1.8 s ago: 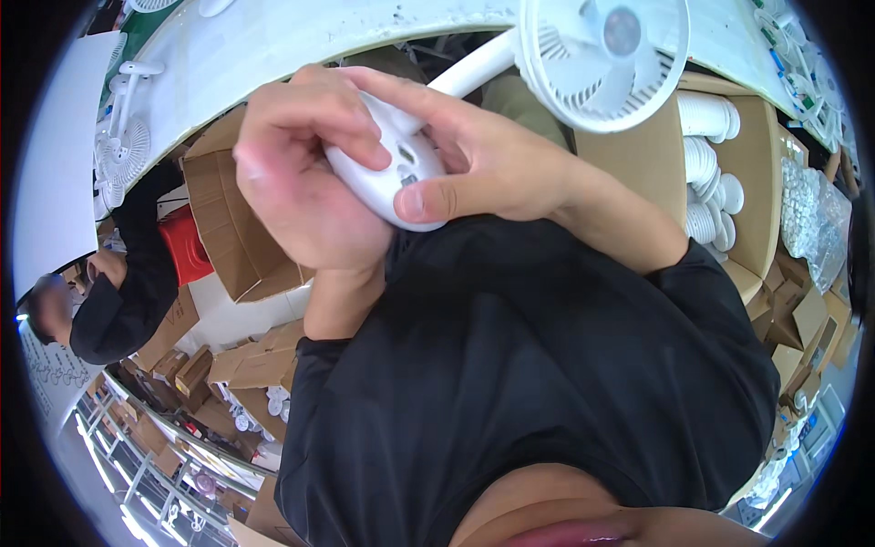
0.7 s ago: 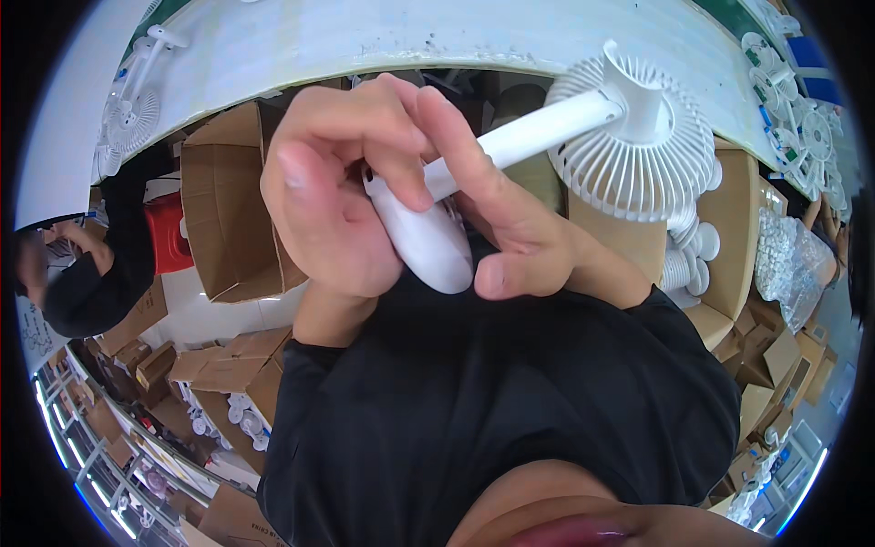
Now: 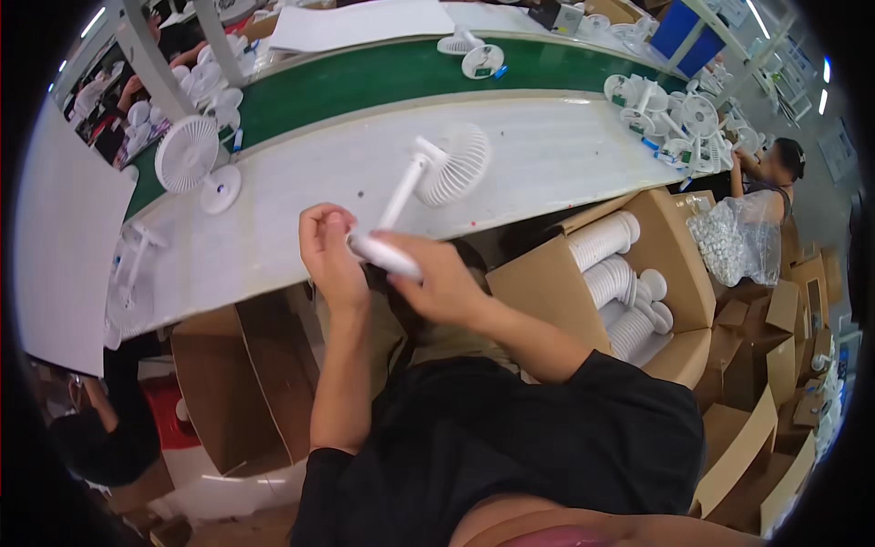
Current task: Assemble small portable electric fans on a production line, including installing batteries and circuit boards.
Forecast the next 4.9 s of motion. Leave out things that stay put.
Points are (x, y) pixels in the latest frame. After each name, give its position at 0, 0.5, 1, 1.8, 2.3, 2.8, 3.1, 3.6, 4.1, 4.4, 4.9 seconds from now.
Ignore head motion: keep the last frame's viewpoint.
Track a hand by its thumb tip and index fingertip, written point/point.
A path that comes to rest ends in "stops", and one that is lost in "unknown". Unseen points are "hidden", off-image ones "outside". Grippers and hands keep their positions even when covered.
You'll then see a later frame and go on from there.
white desk fan: (413, 194) (465, 15) (509, 9) stops
white desk fan: (472, 53) (472, 53) (530, 15) (596, 78) (506, 103) (498, 119) (504, 109) (486, 103) (472, 114) (544, 89) (488, 94)
blue cylindrical battery: (500, 71) (500, 71) (518, 78) (606, 123) (484, 147) (465, 169) (517, 174) (507, 165) (547, 168) (580, 171) (535, 154)
left hand: (321, 230)/(329, 229) (389, 161)/(399, 150) (384, 157)/(384, 147) (487, 133)/(490, 123) (500, 132)/(466, 87) (489, 150)/(482, 109) (501, 121)/(500, 84) (485, 112)/(481, 95) (465, 128)/(453, 122) (520, 81)/(505, 68) (472, 93)/(461, 84)
right hand: (395, 293)/(372, 241) (462, 49)/(450, 27) (540, 28)/(543, 18) (639, 81)/(625, 84) (549, 111)/(535, 111) (543, 129)/(526, 123) (544, 109)/(523, 100) (504, 121)/(494, 101) (481, 120)/(473, 105) (543, 59)/(535, 43) (489, 80)/(482, 69)

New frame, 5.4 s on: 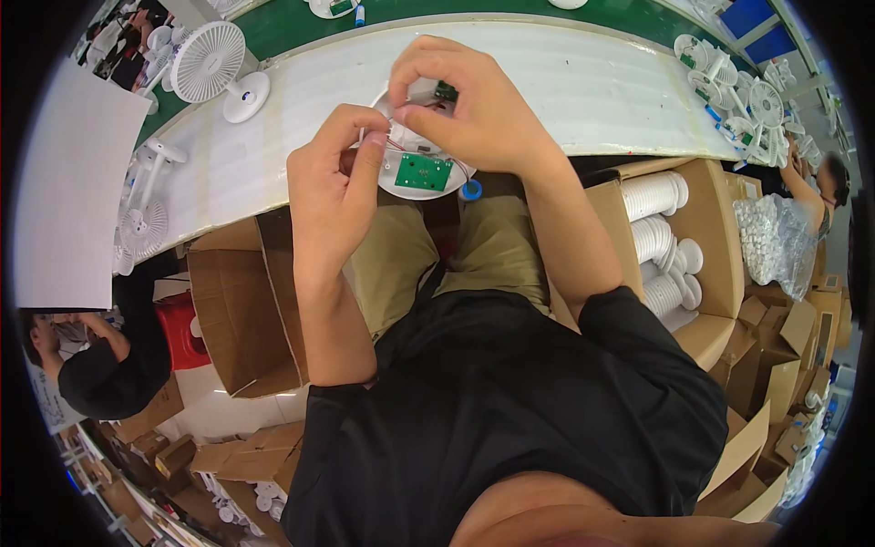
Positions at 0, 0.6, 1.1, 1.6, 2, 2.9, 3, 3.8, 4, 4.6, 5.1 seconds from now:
white desk fan: (417, 139) (443, 95) (483, 113) (407, 126) (382, 81) (292, 96) (300, 83) (355, 62) (371, 59) (381, 52) (363, 62)
white desk fan: (332, 5) (332, 5) (332, 5) (332, 5) (332, 5) outside outside (582, 31) (551, 51) (529, 61) (529, 61)
blue cylindrical battery: (470, 190) (496, 102) (489, 117) (400, 129) (381, 81) (270, 104) (277, 90) (333, 55) (350, 54) (361, 45) (345, 57)
blue cylindrical battery: (360, 16) (360, 16) (360, 16) (360, 16) (360, 16) (405, 7) (408, 7) hidden hidden (557, 97) (557, 97)
left hand: (375, 148)/(385, 137) (396, 119)/(402, 109) (439, 135)/(443, 120) (369, 148)/(367, 134) (358, 103)/(343, 97) (248, 114)/(240, 119) (254, 103)/(247, 108) (315, 67)/(301, 72) (333, 65)/(315, 69) (345, 54)/(326, 55) (324, 64)/(308, 67)
right hand: (411, 117)/(406, 107) (506, 109)/(498, 105) (519, 114)/(514, 102) (428, 123)/(426, 114) (411, 94)/(393, 72) outside outside (585, 49)/(612, 48) (580, 68)/(602, 56) (662, 203)/(675, 208) (664, 208)/(678, 208)

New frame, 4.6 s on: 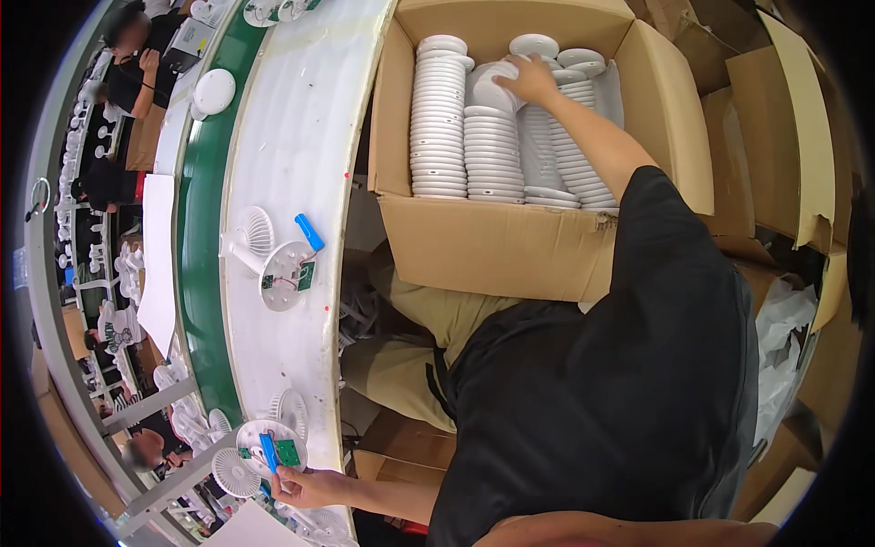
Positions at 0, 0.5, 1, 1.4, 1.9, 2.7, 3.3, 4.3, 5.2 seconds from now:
white desk fan: (273, 438) (279, 442) (286, 452) (288, 455) (293, 462) (296, 465) (288, 458) (297, 460) (304, 455)
blue cylindrical battery: (269, 453) (275, 454) (288, 462) (291, 464) (294, 471) (296, 472) (289, 468) (297, 460) (303, 454)
stack of white round covers: (494, 88) (498, 90) (507, 96) (520, 105) (507, 119) (526, 127) (298, 123) (316, 192) (298, 193)
white round base cover: hidden hidden hidden hidden hidden hidden hidden (336, 167) (400, 229)
left hand: (275, 472)/(274, 471) (279, 472)/(279, 473) (293, 482)/(291, 483) (299, 481)/(296, 482) (300, 487)/(298, 487) (301, 487)/(298, 487) (296, 486)/(294, 486) (313, 476)/(304, 476) (314, 474)/(295, 477)
right hand: (491, 87)/(505, 62) (500, 84)/(507, 59) (511, 107)/(508, 76) (525, 108)/(519, 80) (514, 127)/(508, 107) (532, 136)/(532, 103) (312, 81)/(318, 69) (336, 164)/(299, 150) (399, 235)/(382, 203)

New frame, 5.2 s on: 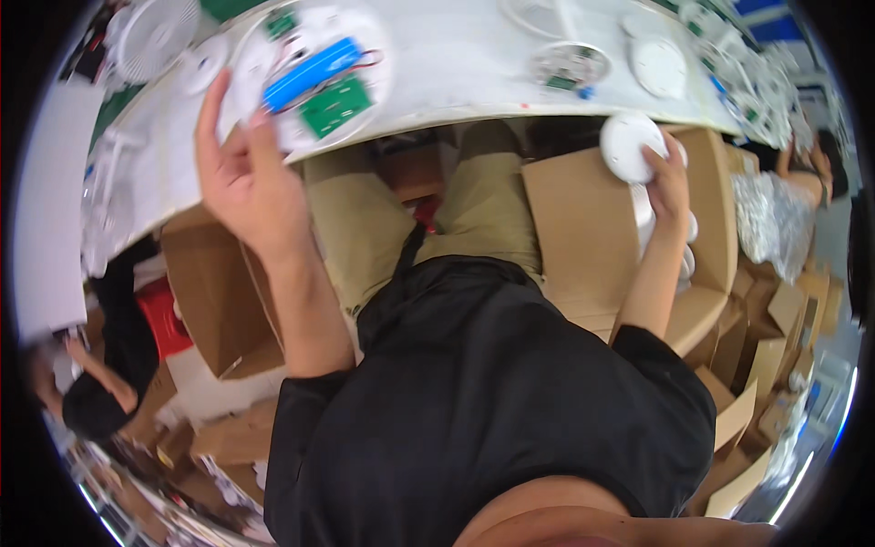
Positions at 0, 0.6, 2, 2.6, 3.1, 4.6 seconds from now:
white desk fan: (309, 75) (334, 89) (337, 120) (349, 145) (369, 138) (454, 188)
blue cylindrical battery: (312, 74) (287, 113) hidden hidden hidden hidden
white round base cover: (633, 146) (421, 90) (371, 161) (391, 212) (364, 218) (372, 265)
left hand: (259, 118)/(225, 79) (267, 132)/(228, 99) (283, 195)/(257, 143) (342, 211)/(304, 173) (207, 187)/(263, 174) (297, 292)/(379, 279)
right hand: (641, 151)/(646, 127) (406, 90)/outside (341, 138)/(334, 63) (342, 192)/(332, 136) (350, 243)/(332, 186) (404, 320)/(357, 214)

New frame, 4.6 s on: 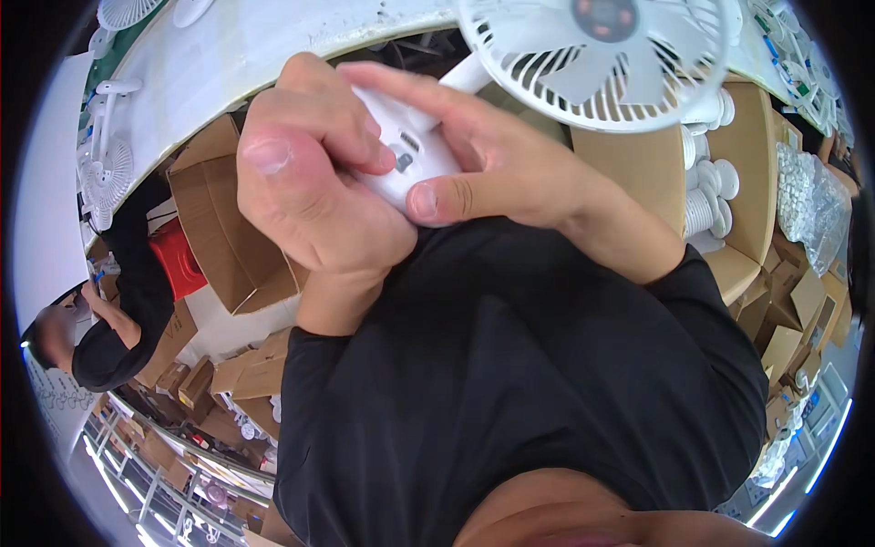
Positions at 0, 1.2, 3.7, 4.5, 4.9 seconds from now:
white desk fan: (485, 79) (516, 150) hidden hidden hidden
blue cylindrical battery: (642, 11) (642, 11) (649, 9) (491, 55) (493, 40)
white round base cover: (383, 167) (386, 227) hidden hidden hidden
left hand: (235, 154)/(371, 148) (162, 210)/(301, 130) (505, 11)/outside outside outside
right hand: (411, 219)/(360, 93) (403, 300)/(315, 90) outside outside outside

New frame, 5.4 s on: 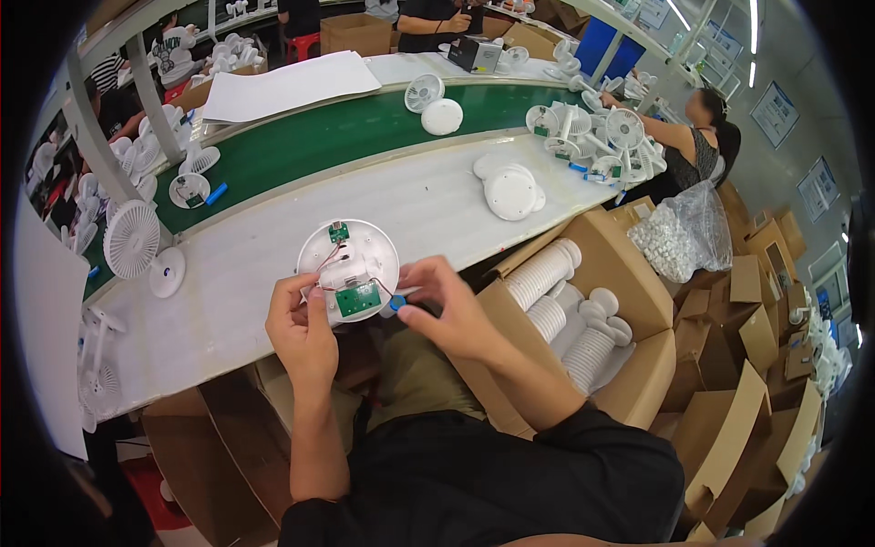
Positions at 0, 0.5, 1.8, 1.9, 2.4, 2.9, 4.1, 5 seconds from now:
white desk fan: (347, 269) (342, 260) (365, 243) (369, 242) (348, 236) (387, 250) (369, 294) (370, 329)
blue cylindrical battery: (399, 304) (379, 301) (366, 245) (368, 245) (346, 239) (367, 266) hidden hidden
white round base cover: (511, 193) (511, 193) (511, 193) (510, 176) (520, 204) (419, 263) (391, 344) (349, 383)
left hand: (321, 294)/(321, 277) (317, 279)/(317, 265) (341, 264)/(332, 248) (348, 265)/(340, 247) (319, 257)/(311, 235) (363, 280)/(336, 251) (370, 358)/(347, 322) (283, 372)/(322, 358)
right hand: (407, 310)/(400, 278) (392, 296)/(374, 277) (490, 183)/(501, 159) (519, 175)/(529, 153) (526, 202)/(520, 171) (451, 254)/(457, 217) (398, 339)/(388, 290) (360, 376)/(329, 336)

